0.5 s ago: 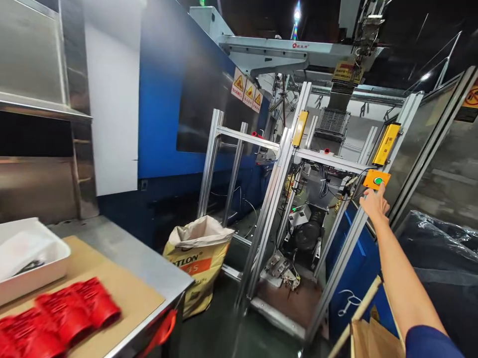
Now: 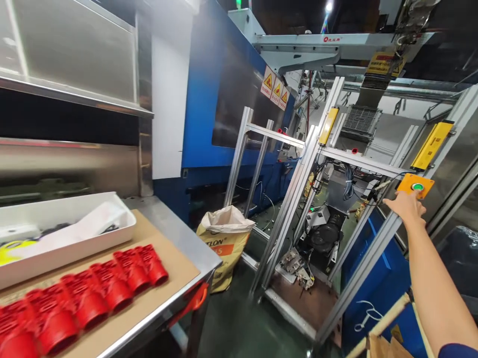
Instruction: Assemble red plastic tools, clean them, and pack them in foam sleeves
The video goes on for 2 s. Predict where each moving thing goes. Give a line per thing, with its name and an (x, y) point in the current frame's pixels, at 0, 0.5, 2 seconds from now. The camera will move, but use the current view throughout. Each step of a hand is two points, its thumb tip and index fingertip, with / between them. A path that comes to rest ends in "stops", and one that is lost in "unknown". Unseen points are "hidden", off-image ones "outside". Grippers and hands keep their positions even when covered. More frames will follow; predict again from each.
right hand: (383, 198)/(393, 194) outside unknown

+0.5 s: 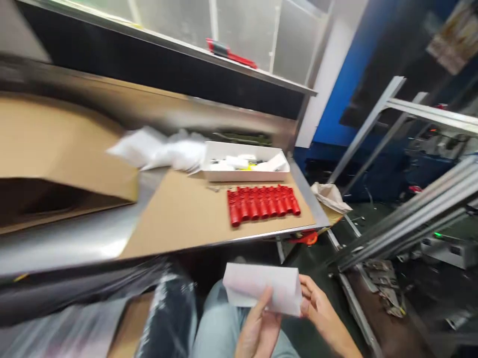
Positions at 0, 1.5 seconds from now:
left hand: (271, 285)/(272, 275) outside
right hand: (301, 301)/(288, 281) (98, 340)/(103, 329)

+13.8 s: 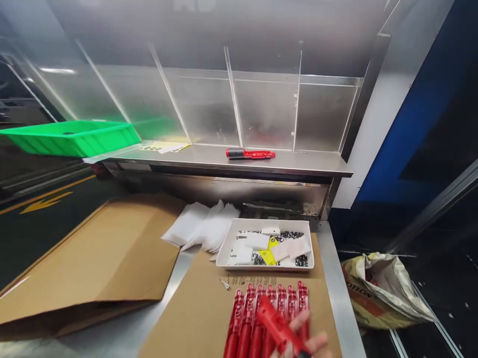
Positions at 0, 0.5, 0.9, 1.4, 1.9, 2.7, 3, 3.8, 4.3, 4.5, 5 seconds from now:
red and black plastic tool housing: hidden (255, 356) outside hidden hidden outside outside outside outside outside outside
small metal clipper: (225, 284) (225, 284) (225, 284) (225, 284) (225, 284) (225, 284) (225, 284) (225, 284) (225, 284) (225, 284) (216, 310)

